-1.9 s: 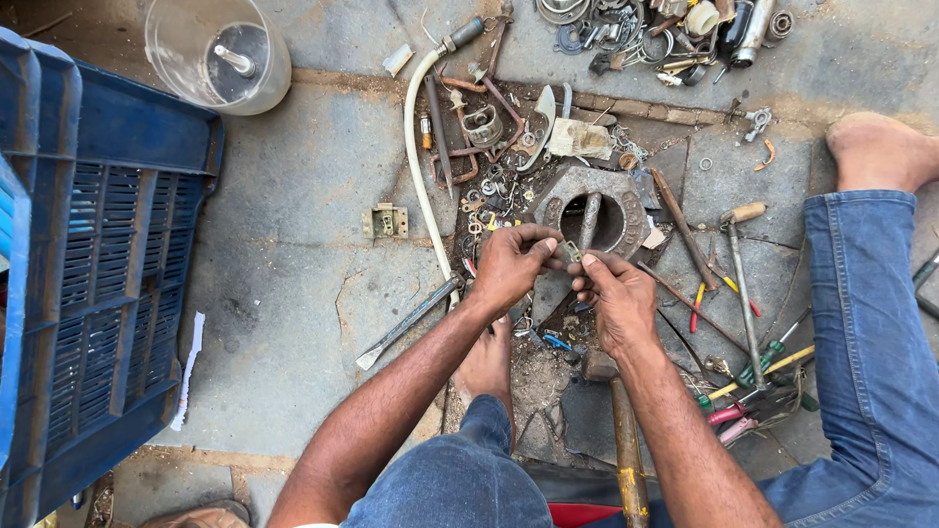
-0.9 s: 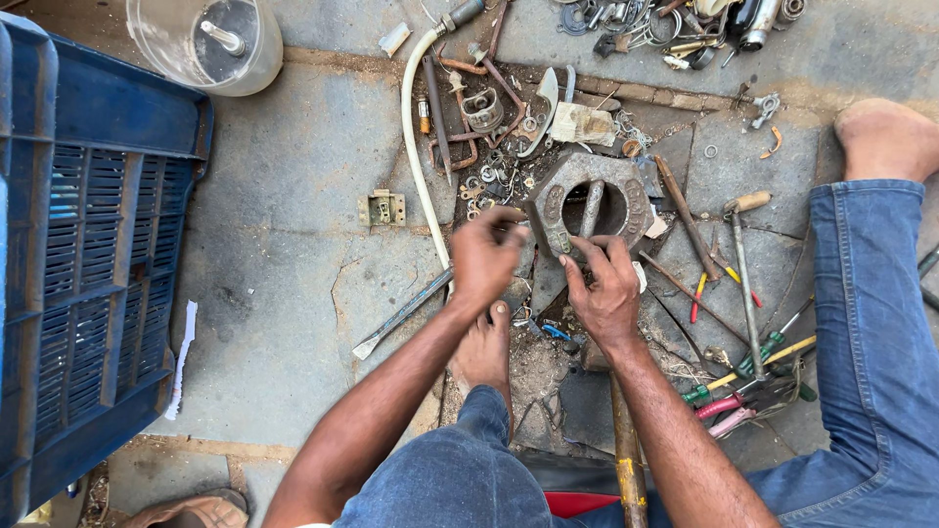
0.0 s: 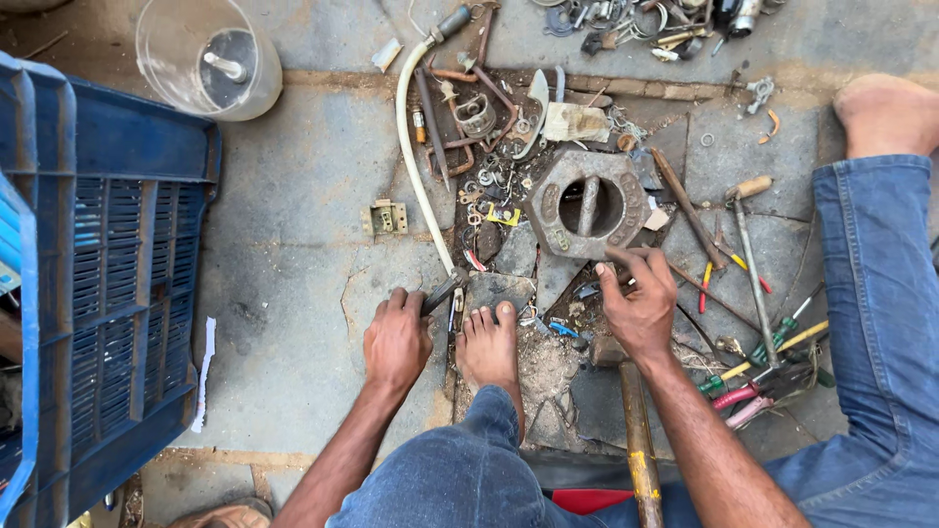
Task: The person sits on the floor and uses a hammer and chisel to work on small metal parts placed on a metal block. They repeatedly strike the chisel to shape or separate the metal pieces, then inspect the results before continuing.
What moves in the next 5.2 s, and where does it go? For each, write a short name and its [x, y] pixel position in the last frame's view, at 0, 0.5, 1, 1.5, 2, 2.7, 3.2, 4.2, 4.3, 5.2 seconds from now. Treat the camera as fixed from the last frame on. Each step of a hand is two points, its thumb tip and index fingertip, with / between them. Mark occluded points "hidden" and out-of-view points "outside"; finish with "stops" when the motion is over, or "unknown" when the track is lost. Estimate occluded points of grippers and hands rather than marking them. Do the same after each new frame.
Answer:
steel chisel: [434, 301] [617, 228] [633, 228] [623, 224] [617, 228] [606, 227] [621, 237] [632, 264] [630, 264] [618, 267]
wooden-handled hammer: [635, 422] [635, 422] [635, 422] [635, 422] [635, 422] [635, 422] [635, 422] [873, 419] [915, 451] [825, 392]
left hand: [425, 320]/[419, 298] [625, 250]/[626, 214] [559, 260]/[570, 228] [550, 247]/[565, 230] [551, 245]/[568, 224] [598, 252]/[609, 206] [625, 255]/[647, 210] [632, 269]/[653, 227] [631, 270]/[650, 228] [625, 273]/[638, 233]
right hand: [601, 268]/[609, 253] [601, 275]/[592, 253] [597, 248]/[592, 234] [595, 244]/[598, 227] [591, 242]/[591, 230] [594, 241]/[592, 224] [610, 277]/[617, 257] [815, 452]/[837, 433] [836, 453]/[863, 449] [769, 432]/[840, 364]

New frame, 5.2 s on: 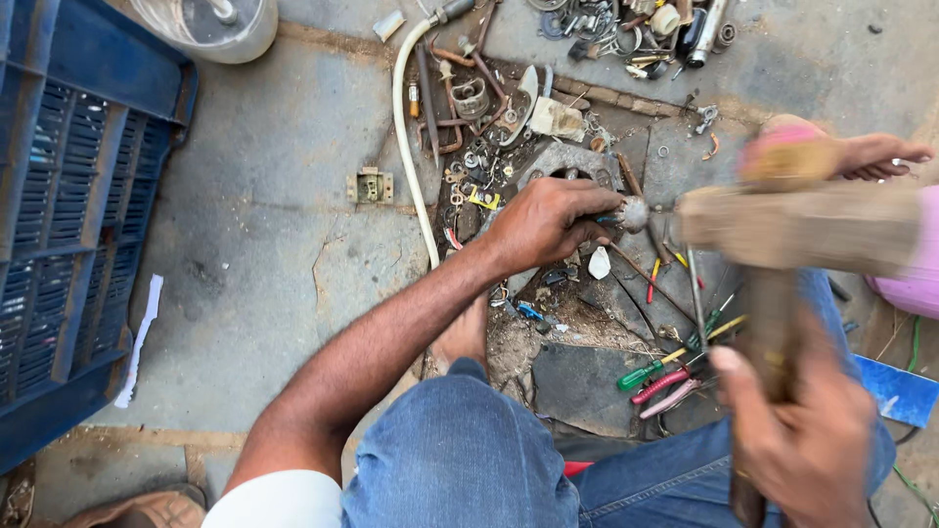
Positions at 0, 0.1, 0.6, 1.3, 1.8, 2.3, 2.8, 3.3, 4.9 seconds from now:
steel chisel: [616, 217] [615, 213] [608, 211] [393, 206] [355, 265] [348, 276] [348, 278] [370, 292] hidden
wooden-handled hammer: [773, 323] [829, 326] [767, 315] [616, 359] [581, 368] [595, 344] stops
brass lock case: [370, 186] [370, 186] [370, 186] [370, 186] [370, 186] [370, 186] [370, 186] [385, 188] [688, 241]
small metal lock plate: hidden hidden hidden hidden hidden hidden [549, 211] [607, 232] hidden
left hand: [607, 237]/[621, 201] [606, 237]/[620, 201] [604, 236]/[615, 203] [396, 193]/[392, 173] [351, 232]/[335, 234] [340, 239]/[321, 248] [346, 244]/[319, 260] [368, 204]/[384, 164] outside
right hand: [734, 354]/[786, 295] [767, 361]/[813, 326] [729, 365]/[794, 284] [600, 346]/[605, 348] [572, 322]/[586, 315] [519, 219]/[526, 213] [538, 210]/[541, 203] [610, 232]/[607, 222] outside

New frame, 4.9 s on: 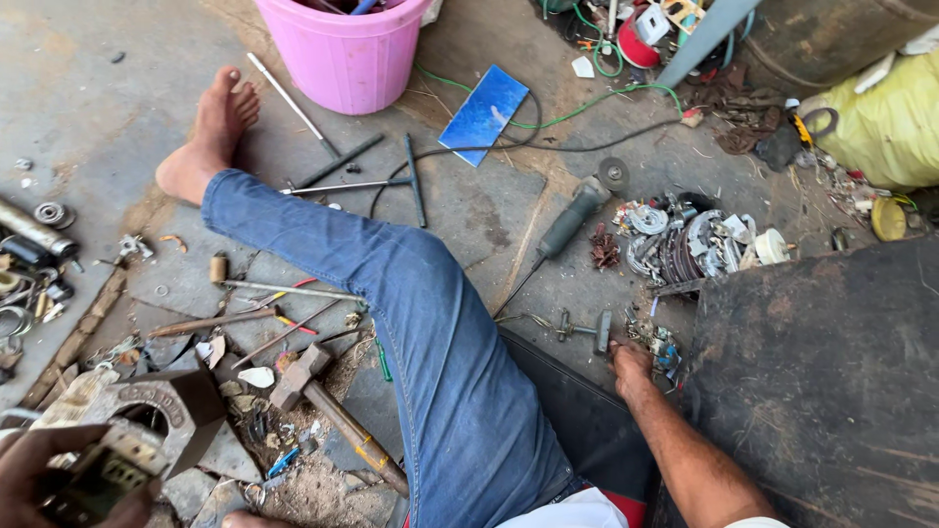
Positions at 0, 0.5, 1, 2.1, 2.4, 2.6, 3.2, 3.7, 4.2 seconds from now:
brass lock case: [110, 469] [97, 446] [106, 443] [191, 465] [178, 474] [181, 492] [184, 490] [159, 516] [163, 501]
left hand: [168, 148]/[242, 105] [182, 124]/[265, 94] [158, 301]/[139, 233] outside/[141, 459] outside/[92, 462] outside/[90, 477] outside/[99, 493] outside/[86, 512] outside/[89, 505]
right hand: [609, 334]/[612, 329] [621, 342]/[622, 331] [598, 308]/[605, 297] [194, 507]/[179, 486] [200, 504]/[185, 484] [192, 516]/[172, 521] [210, 500]/[200, 484] outside outside/[131, 524]

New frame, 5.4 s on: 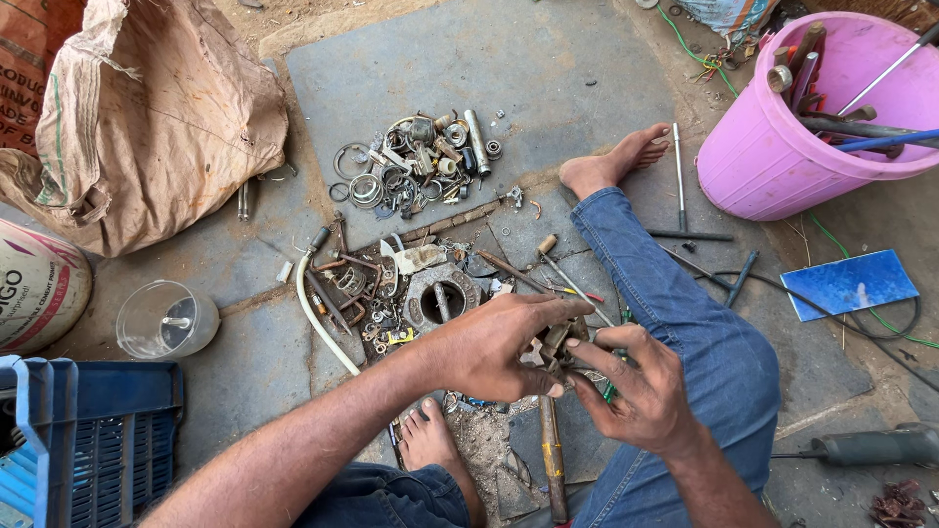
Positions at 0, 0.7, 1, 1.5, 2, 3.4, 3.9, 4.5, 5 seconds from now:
brass lock case: [558, 346] [549, 353] [545, 357] [536, 363] [538, 359] [526, 358] [516, 338] [373, 350] [315, 405]
small brass lock lever: hidden hidden hidden hidden hidden hidden [582, 339] [530, 340] [435, 376]
left hand: [552, 395]/[592, 302] [554, 410]/[592, 319] [556, 410]/[591, 322] [549, 409]/[573, 336] [550, 400]/[582, 338] [529, 372]/[557, 337] [494, 357]/[532, 307] [390, 377]/[385, 335] [331, 415]/[311, 400]
right hand: [567, 378]/[573, 346] [568, 387]/[562, 359] [552, 394]/[561, 360] [549, 402]/[558, 363] [549, 403]/[556, 361] [543, 397]/[542, 357] [589, 362]/[587, 321] [545, 351]/[527, 335] [498, 390]/[491, 387]

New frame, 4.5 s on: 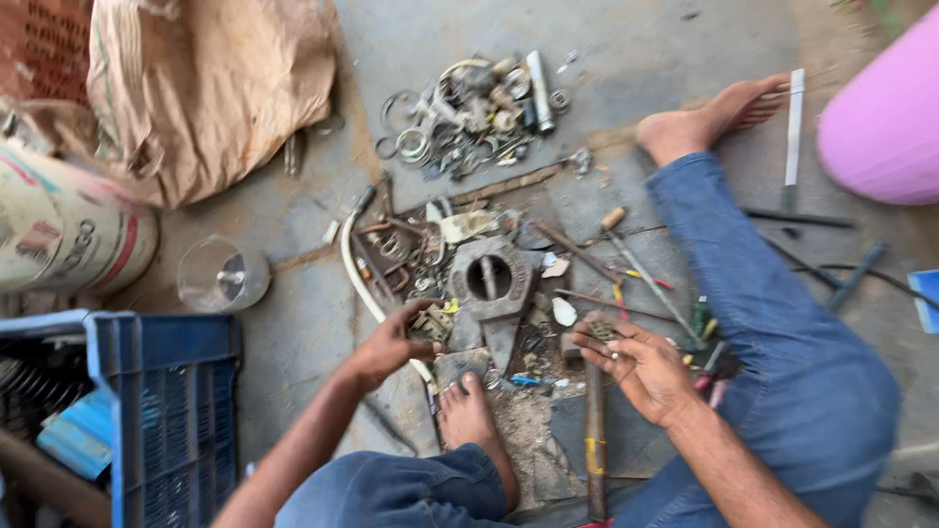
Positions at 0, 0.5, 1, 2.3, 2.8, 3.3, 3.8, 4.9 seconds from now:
brass lock case: [428, 324] [374, 361] [356, 345] [362, 354] stops
small brass lock lever: [599, 329] [489, 347] [407, 362] hidden [444, 364] [488, 324] [489, 323] [510, 321]
left hand: [444, 351]/[441, 302] [384, 367]/[366, 349] [363, 361]/[342, 334] [389, 366]/[381, 363] [429, 382]/[427, 370] [475, 335]/[471, 317] [481, 328]/[477, 314] [392, 420]/[365, 432]
right hand: [615, 343]/[596, 323] [554, 371]/[547, 364] [411, 373]/[400, 358] [485, 403]/[478, 391] [464, 366]/[460, 359] [502, 332]/[503, 324] [501, 333]/[502, 320] [507, 328]/[511, 311]

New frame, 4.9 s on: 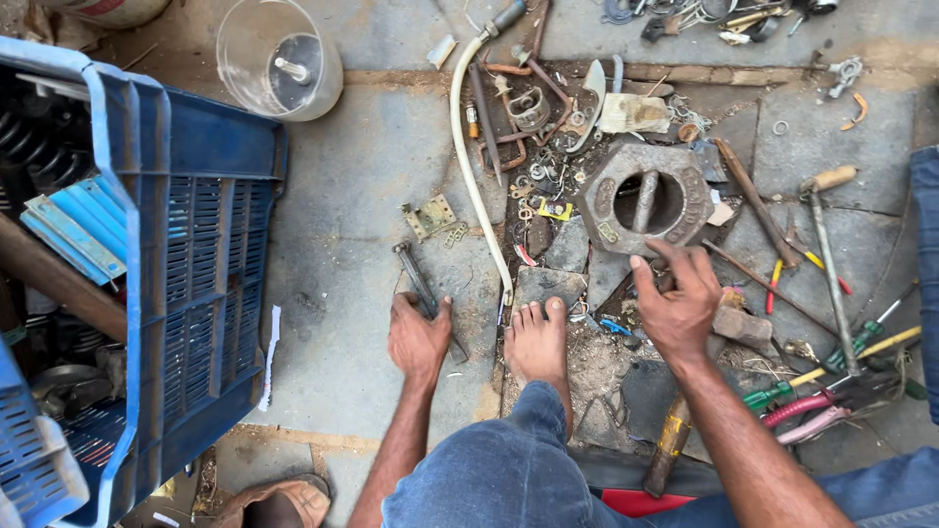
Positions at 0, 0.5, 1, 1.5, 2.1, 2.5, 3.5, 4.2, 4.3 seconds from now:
steel chisel: [428, 301] [513, 266] [707, 228] [686, 226] [664, 226] [654, 225] [685, 248] [667, 277] [667, 278]
wooden-handled hammer: [690, 396] [690, 396] [690, 396] [690, 396] [690, 396] [690, 396] [692, 399] outside outside
small brass lock lever: [646, 257] [633, 250] [622, 243] [610, 237] [609, 239] [607, 227] hidden hidden hidden
left hand: [446, 298]/[411, 300] [514, 295]/[502, 276] [678, 252]/[684, 207] [606, 253]/[606, 225] [608, 249]/[609, 225] [610, 233]/[620, 204] [694, 250]/[697, 211] [687, 264]/[696, 215] [686, 263]/[696, 218]
right hand: [638, 263]/[651, 243] [649, 276]/[649, 257] [678, 258]/[673, 232] [665, 245]/[657, 228] [656, 244]/[649, 228] [659, 246]/[642, 225] [686, 385]/[707, 385] [889, 411]/[926, 396] [841, 393]/[897, 355]

